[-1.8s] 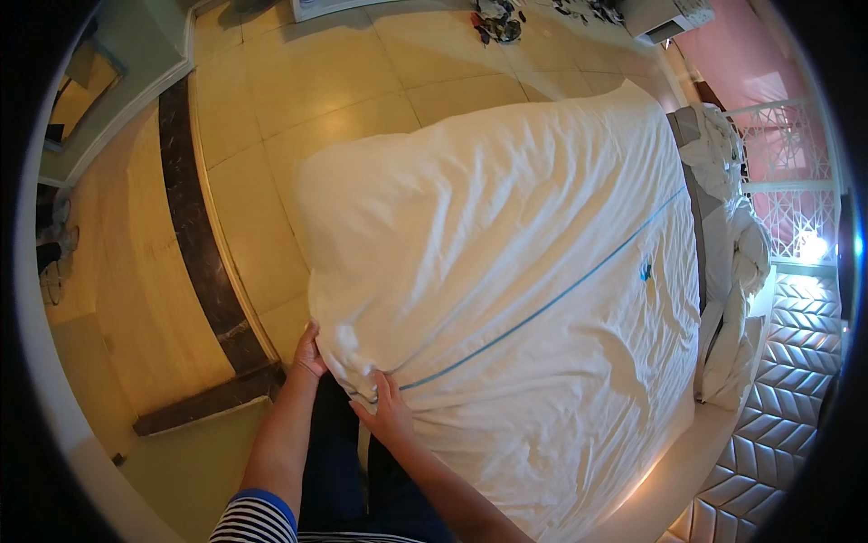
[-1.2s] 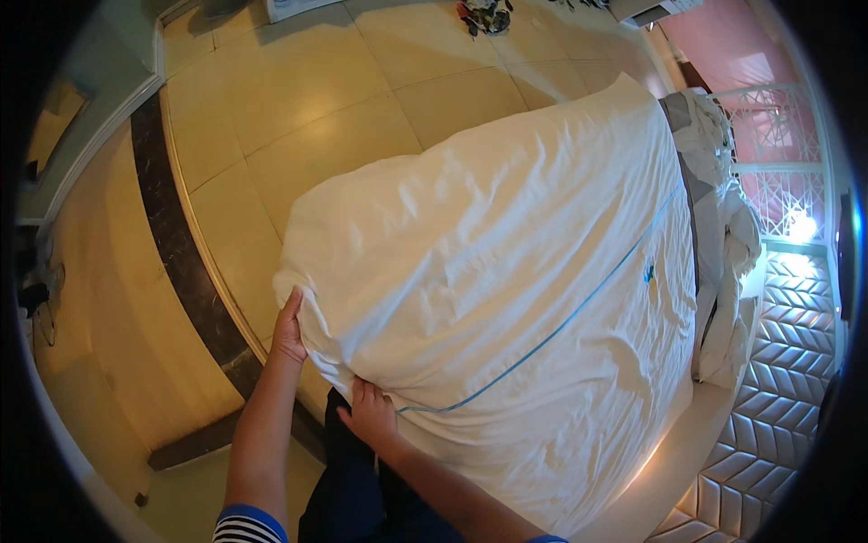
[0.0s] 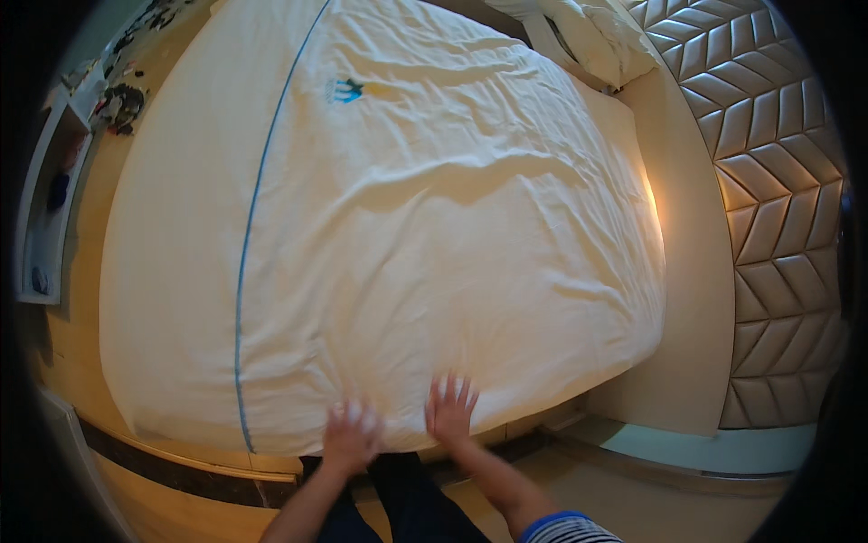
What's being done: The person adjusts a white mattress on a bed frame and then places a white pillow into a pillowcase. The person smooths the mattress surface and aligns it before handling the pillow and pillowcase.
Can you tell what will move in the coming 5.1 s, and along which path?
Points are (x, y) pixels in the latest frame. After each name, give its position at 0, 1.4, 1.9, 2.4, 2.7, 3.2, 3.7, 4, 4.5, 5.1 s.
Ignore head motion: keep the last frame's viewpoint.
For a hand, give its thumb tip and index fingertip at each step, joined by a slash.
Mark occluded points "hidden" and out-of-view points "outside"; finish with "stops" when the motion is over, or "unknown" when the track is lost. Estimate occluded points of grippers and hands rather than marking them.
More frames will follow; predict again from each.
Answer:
white duvet with blue stripe and logo: (380, 224) (345, 203) (214, 246) (230, 218) (244, 180) (294, 172) (288, 129) (313, 117) (356, 92) (376, 101)
left hand: (372, 443)/(372, 419) (264, 388)/(252, 358) (151, 483)/(152, 485) (153, 420)/(152, 414) (149, 365)/(148, 355) (123, 355)/(122, 356) (188, 196)/(205, 177) (92, 160)/(93, 159) (179, 79)/(193, 65) (232, 3)/outside
right hand: (429, 403)/(437, 378) (428, 377)/(437, 356) (162, 418)/(144, 391) (195, 352)/(197, 324) (191, 366)/(194, 339) (187, 354)/(199, 333) (122, 250)/(137, 228) (148, 268)/(164, 256) (200, 180)/(224, 183) (193, 166)/(212, 175)

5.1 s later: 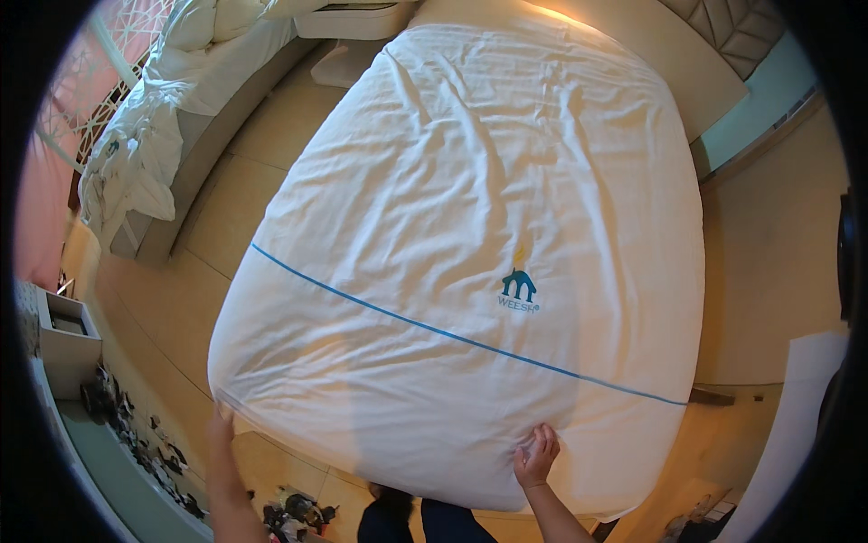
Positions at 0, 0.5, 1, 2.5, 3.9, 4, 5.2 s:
white duvet with blue stripe and logo: (481, 265) (439, 244) (425, 233) (510, 234) (421, 238) (420, 241) (386, 281)
left hand: (236, 414)/(220, 398) (268, 361)/(277, 337) (278, 343)/(286, 336) (370, 328)/(375, 329) (234, 349)/(244, 342) (231, 351)/(242, 342) (247, 345)/(256, 358)
right hand: (517, 451)/(535, 432) (372, 387)/(381, 381) (366, 399)/(374, 402) (339, 408)/(346, 408) (283, 379)/(290, 380) (270, 380)/(279, 380) (231, 456)/(237, 451)

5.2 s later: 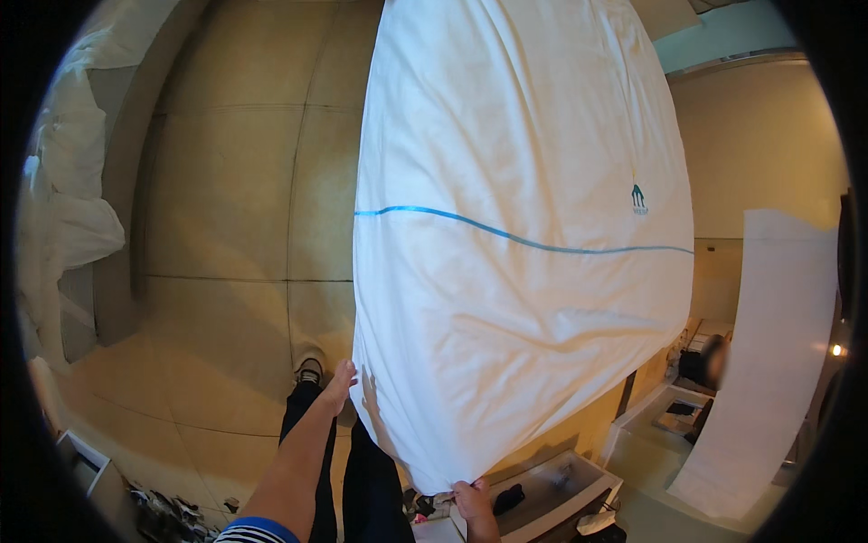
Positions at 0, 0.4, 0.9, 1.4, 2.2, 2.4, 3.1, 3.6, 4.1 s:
white duvet with blue stripe and logo: (515, 210) (511, 214) (511, 211) (525, 205) (550, 194) (552, 199) (592, 232) (604, 219) (593, 212)
left hand: (351, 359)/(351, 365) (379, 388)/(381, 390) (376, 420)/(375, 421) (332, 471)/(340, 465) (335, 467)/(336, 476) (333, 467)/(328, 472) (332, 419)/(344, 416) (314, 452)/(326, 453) (332, 403)/(325, 395)
right hand: (452, 485)/(451, 475) (455, 487)/(461, 475) (451, 486)/(461, 473) (394, 472)/(391, 458) (387, 465)/(384, 451) (393, 473)/(382, 453) (371, 485)/(375, 472) (364, 482)/(367, 467) (347, 481)/(348, 470)

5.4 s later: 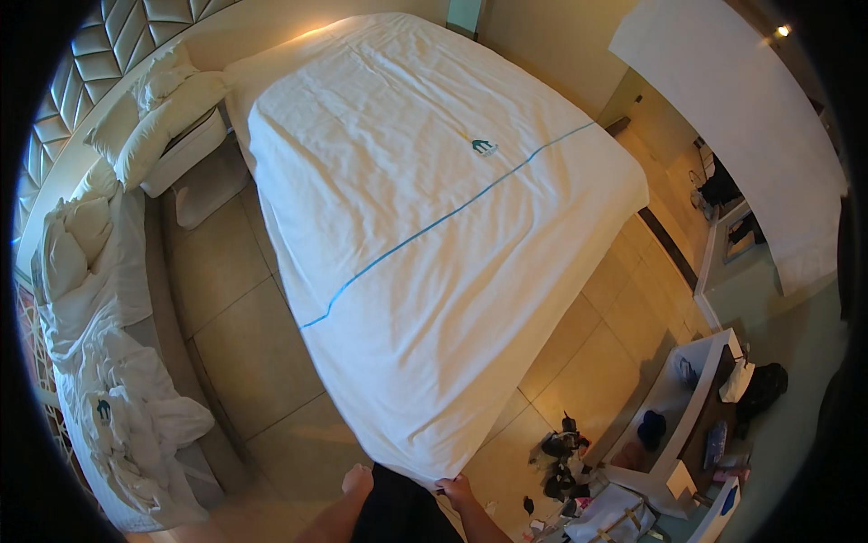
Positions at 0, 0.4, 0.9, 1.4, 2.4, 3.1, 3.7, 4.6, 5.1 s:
white duvet with blue stripe and logo: (431, 197) (433, 186) (425, 168) (398, 171) (377, 129) (376, 125) (374, 131) (355, 108) (345, 103)
left hand: (369, 466)/(364, 471) (355, 456)/(349, 460) (319, 380)/(317, 385) (339, 200)/(341, 188) (258, 154)/(259, 152) (232, 143)/(227, 137) (331, 107)/(341, 97) (300, 94)/(306, 83) (272, 86)/(277, 77)
right hand: (435, 481)/(437, 475) (465, 460)/(465, 455) (457, 330)/(465, 309) (316, 306)/(313, 294) (296, 194)/(302, 182) (216, 188)/(216, 187) (360, 134)/(371, 125) (292, 111)/(300, 103) (329, 102)/(340, 97)

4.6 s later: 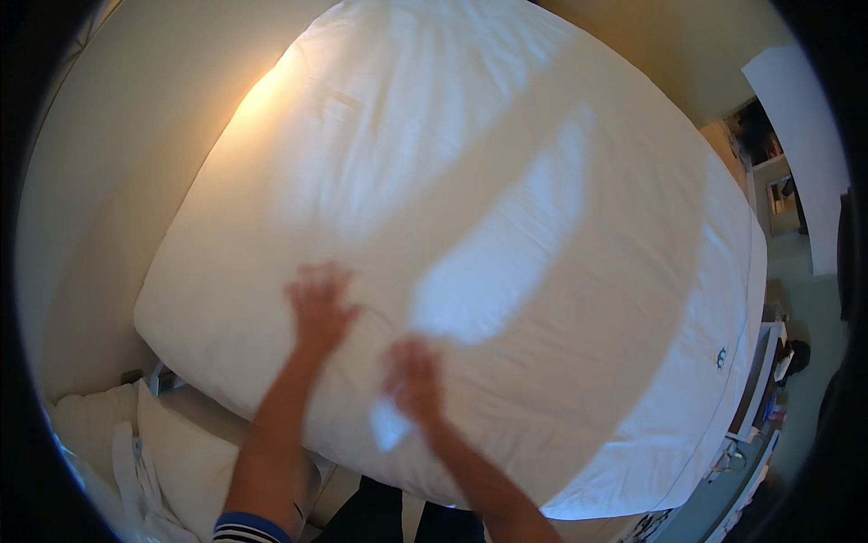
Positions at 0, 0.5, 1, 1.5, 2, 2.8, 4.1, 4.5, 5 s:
white duvet with blue stripe and logo: (475, 265) (447, 259) (490, 270) (550, 304) (619, 332) (619, 332) (681, 364) (684, 350) (695, 351)
left hand: (357, 310)/(348, 274) (268, 319)/(260, 291) (174, 300)/(161, 285) (425, 381)/(444, 354) (461, 537)/(474, 533) (474, 541)/(483, 539) (643, 451)/(659, 433) (639, 462)/(652, 443) (655, 500)/(663, 486)
right hand: (396, 375)/(397, 350) (501, 358)/(519, 336) (323, 438)/(304, 411) (542, 403)/(564, 387) (523, 542)/outside (569, 522)/(577, 526) (643, 482)/(657, 472) (669, 477)/(674, 476) (690, 423)/(693, 413)

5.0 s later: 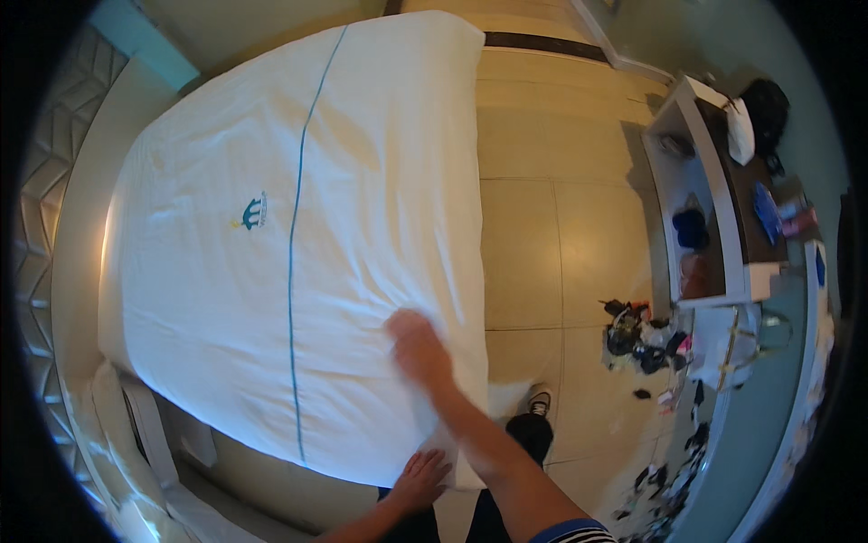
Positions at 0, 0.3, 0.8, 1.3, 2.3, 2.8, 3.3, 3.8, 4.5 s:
white duvet with blue stripe and logo: (305, 244) (310, 244) (307, 223) (305, 201) (309, 171) (303, 177) (297, 185) stops
left hand: (442, 484)/(445, 459) (396, 366)/(366, 352) (450, 380)/(436, 362) (396, 276)/(366, 266) (503, 114)/(480, 102) (464, 83)/(439, 78) (455, 77)/(449, 77) (469, 76)/(463, 76) (491, 47)/(472, 46)
right hand: (405, 344)/(397, 326) (594, 366)/(598, 357) (540, 308)/(537, 287) (396, 230)/(378, 219) (492, 76)/(491, 69) (479, 47)/(489, 48) (468, 43)/(469, 45) (483, 47)/(487, 46) (403, 45)/(392, 42)

